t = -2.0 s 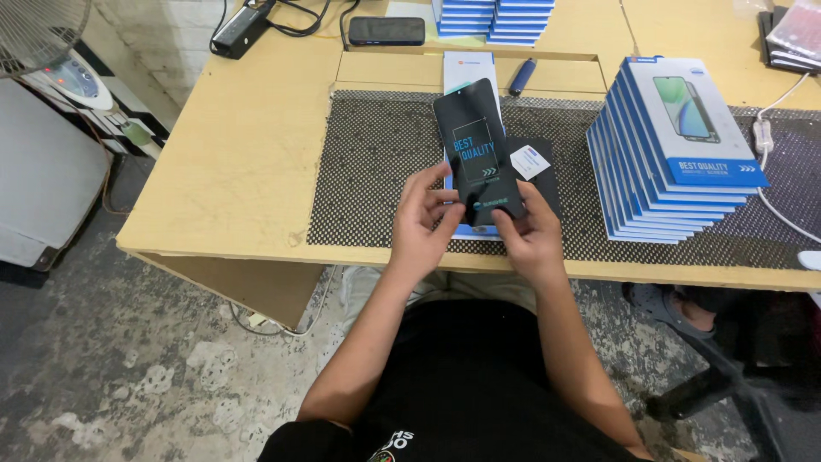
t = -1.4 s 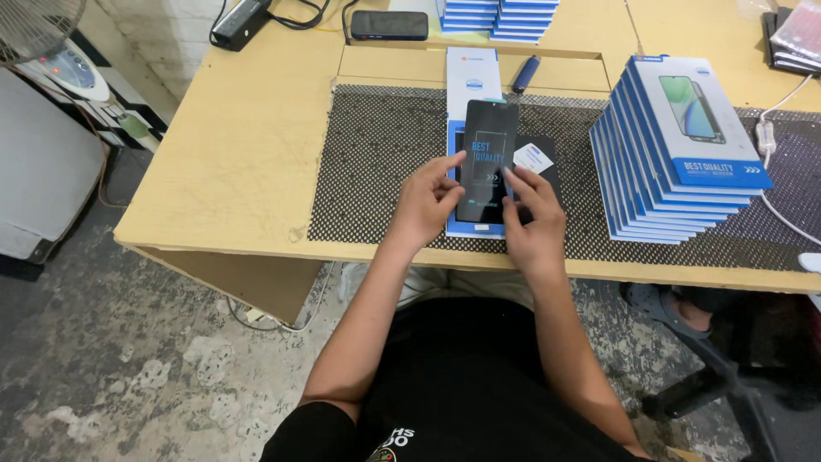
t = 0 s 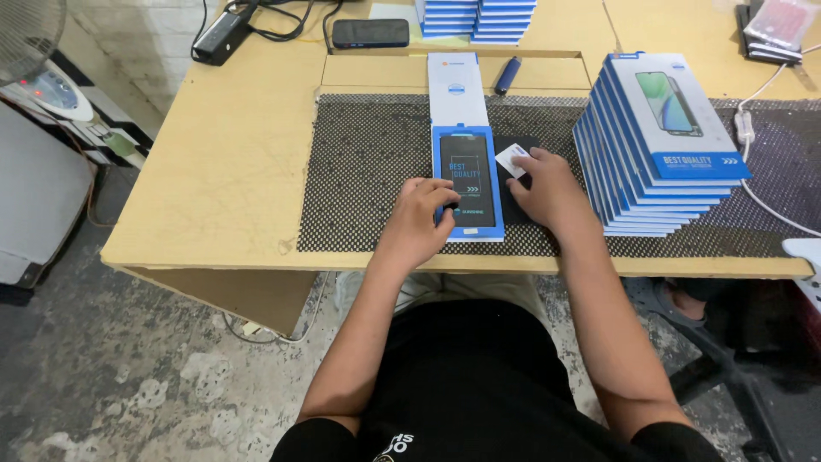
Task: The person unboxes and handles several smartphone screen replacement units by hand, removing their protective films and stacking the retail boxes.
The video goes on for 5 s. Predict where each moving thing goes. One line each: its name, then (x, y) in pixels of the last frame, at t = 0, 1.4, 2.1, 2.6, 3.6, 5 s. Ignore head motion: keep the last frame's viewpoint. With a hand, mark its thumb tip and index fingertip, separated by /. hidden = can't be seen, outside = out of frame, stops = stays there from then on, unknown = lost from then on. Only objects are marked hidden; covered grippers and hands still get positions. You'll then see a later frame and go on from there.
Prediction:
small white card: (514, 160) (526, 182) (475, 174) (462, 182) (465, 183) hidden
black Sunshine foam sheet: (517, 181) (517, 181) (517, 181) (519, 181) (518, 185) (476, 181)
left hand: (447, 212)/(459, 201) (449, 214)/(457, 204) (449, 213)/(457, 187) (478, 230)/(464, 196) (471, 230)/(460, 195) (468, 230)/(467, 191)
right hand: (516, 181)/(515, 161) (516, 183)/(524, 156) (499, 196)/(490, 165) (517, 185)/(530, 153) (534, 182)/(528, 171) (495, 229)/(470, 180)

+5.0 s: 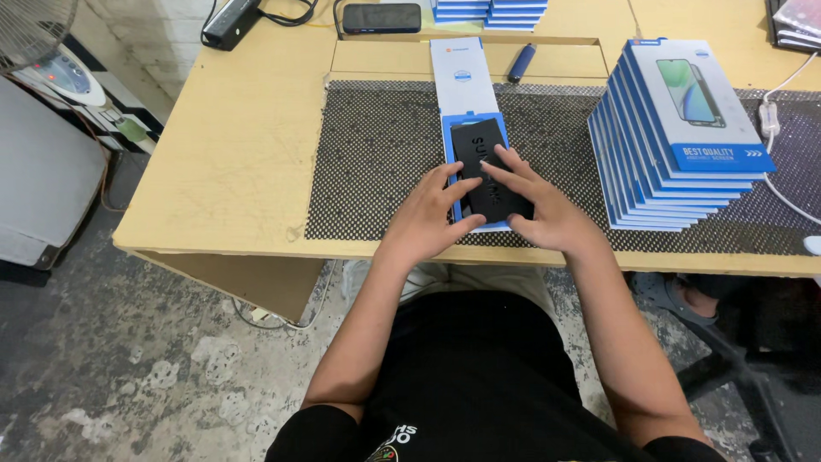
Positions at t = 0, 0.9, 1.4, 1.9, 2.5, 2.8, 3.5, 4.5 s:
white and blue screen box: (475, 160) (475, 160) (482, 162) (483, 164) (486, 173) (486, 174) (491, 228) (491, 228)
white and blue screen box: (695, 104) (695, 104) (695, 104) (695, 104) (695, 104) (695, 104) (694, 105) (498, 165)
left hand: (481, 221)/(480, 182) (488, 230)/(484, 193) (485, 231)/(484, 193) (486, 229)/(484, 192) (472, 236)/(453, 179) (469, 237)/(465, 190) (471, 231)/(464, 192) (466, 235)/(451, 185)
right hand: (508, 221)/(484, 170) (503, 199)/(487, 159) (483, 108)/(503, 88) (492, 120)/(503, 117) (511, 234)/(510, 192) (506, 235)/(510, 190) (658, 170)/(740, 122) (486, 230)/(515, 197)

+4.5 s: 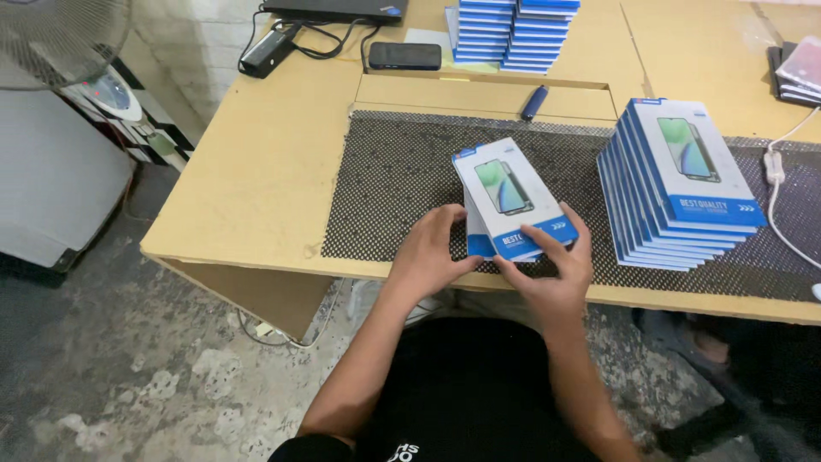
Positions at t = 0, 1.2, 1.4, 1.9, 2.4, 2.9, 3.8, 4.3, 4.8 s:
white and blue screen box: (511, 196) (490, 199) (490, 199) (490, 199) (490, 199) hidden hidden hidden hidden
white and blue screen box: (694, 160) (697, 160) (697, 159) (633, 175) (505, 194) (496, 194) (496, 194) (496, 194) hidden
white and blue screen box: hidden hidden hidden (681, 165) (681, 165) (681, 165) (687, 180) (511, 184) (493, 188)
left hand: (477, 262)/(465, 213) (485, 262)/(470, 206) (487, 263)/(470, 206) (473, 256)/(461, 203) (479, 256)/(472, 206) (487, 265)/(466, 195) (487, 257)/(472, 198) (477, 258)/(466, 196) (484, 271)/(464, 191)
right hand: (498, 258)/(527, 228) (650, 213)/(740, 192) (650, 216)/(722, 195) (609, 234)/(650, 220) (488, 256)/(525, 226) (527, 261)/(564, 224) (632, 233)/(706, 210) (499, 250)/(537, 219) (484, 256)/(526, 212)

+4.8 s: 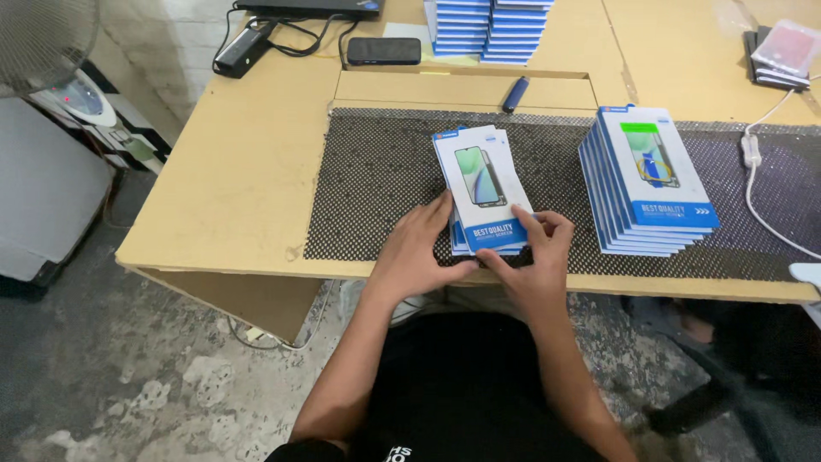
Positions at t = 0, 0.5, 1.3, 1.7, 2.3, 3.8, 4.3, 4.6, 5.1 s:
white and blue screen box: (484, 187) (533, 171) (533, 171) (533, 171) (533, 171) hidden hidden hidden hidden
screen box with green label: (655, 166) (655, 166) (688, 168) (614, 178) (494, 179) (493, 173) (492, 173) (491, 173) (503, 165)
left hand: (478, 272)/(454, 190) (477, 247)/(456, 190) (491, 239)/(483, 189) (504, 239)/(509, 190) (470, 246)/(464, 195) (472, 196)/(455, 171) (482, 175)/(464, 173) (490, 185)/(468, 174) (482, 214)/(460, 149)
right hand: (478, 255)/(518, 209) (613, 233)/(652, 211) (643, 225)/(703, 200) (590, 240)/(630, 216) (489, 252)/(527, 207) (499, 239)/(537, 188) (547, 211)/(531, 180) (497, 204)/(498, 180) (503, 223)/(533, 164)

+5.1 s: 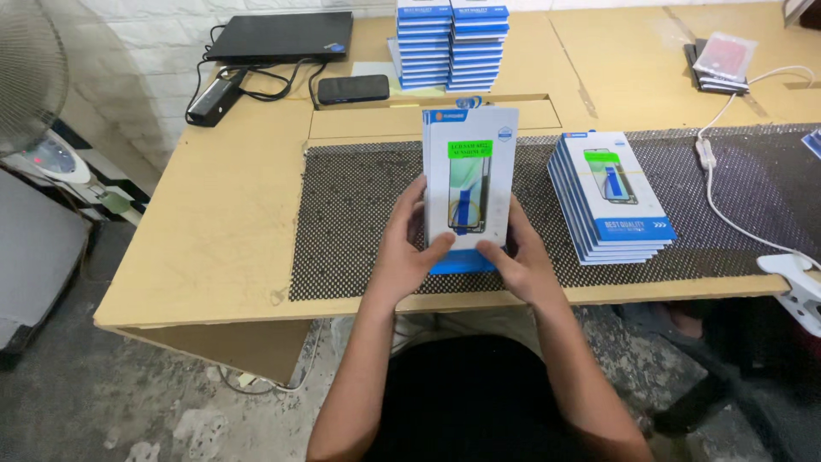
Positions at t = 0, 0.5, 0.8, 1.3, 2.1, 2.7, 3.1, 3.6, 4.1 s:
screen box with green label: (470, 189) (475, 219) (478, 223) (479, 224) (481, 221) stops
left hand: (454, 238)/(426, 177) (450, 261)/(412, 184) (475, 260)/(418, 189) (473, 256)/(421, 191) (467, 253)/(422, 194) stops
right hand: (476, 244)/(499, 184) (477, 257)/(508, 187) (485, 252)/(510, 188) (480, 243)/(519, 183) (466, 254)/(522, 188) (466, 254)/(518, 190) (466, 254)/(516, 189) (464, 251)/(530, 190) (474, 247)/(479, 243)

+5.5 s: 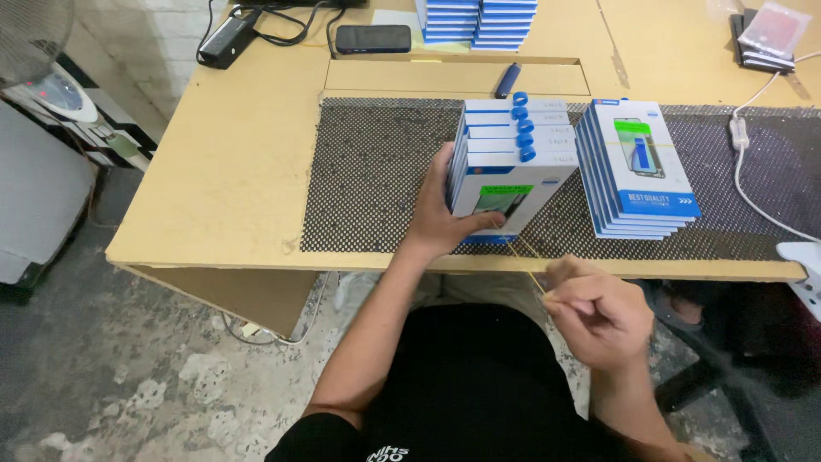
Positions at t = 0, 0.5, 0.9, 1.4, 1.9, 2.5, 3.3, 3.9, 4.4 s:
white and blue screen box: (513, 105) (537, 128) (549, 161) (496, 120) (487, 97) (475, 98) (472, 103) stops
white and blue screen box: (516, 118) (542, 144) (545, 178) (503, 135) (492, 111) (479, 109) (477, 115) stops
white and blue screen box: (518, 131) (547, 162) (547, 198) (511, 151) (497, 124) (483, 122) (482, 127) stops
white and blue screen box: (520, 145) (551, 180) (551, 221) (518, 168) (502, 139) (489, 135) (488, 141) stops
screen box with green label: (505, 200) (564, 210) (564, 241) (526, 200) (495, 190) (483, 189) stops
thin yellow rubber band: (527, 268) (566, 233) (553, 147) hidden hidden hidden hidden hidden hidden
left hand: (509, 226)/(460, 137) (541, 233)/(501, 158) (537, 240)/(506, 177) (506, 220)/(452, 151) (486, 207)/(433, 140) (484, 213)/(430, 143) (454, 212)/(402, 156) (481, 226)/(408, 153) (479, 228)/(419, 156)
right hand: (536, 302)/(545, 302) (612, 247)/(601, 231) (566, 131)/(571, 150) (546, 103)/(536, 120) (522, 68)/(512, 69) (489, 122)/(489, 119) (536, 190)/(489, 161) (504, 199)/(501, 159) (483, 210)/(478, 195)

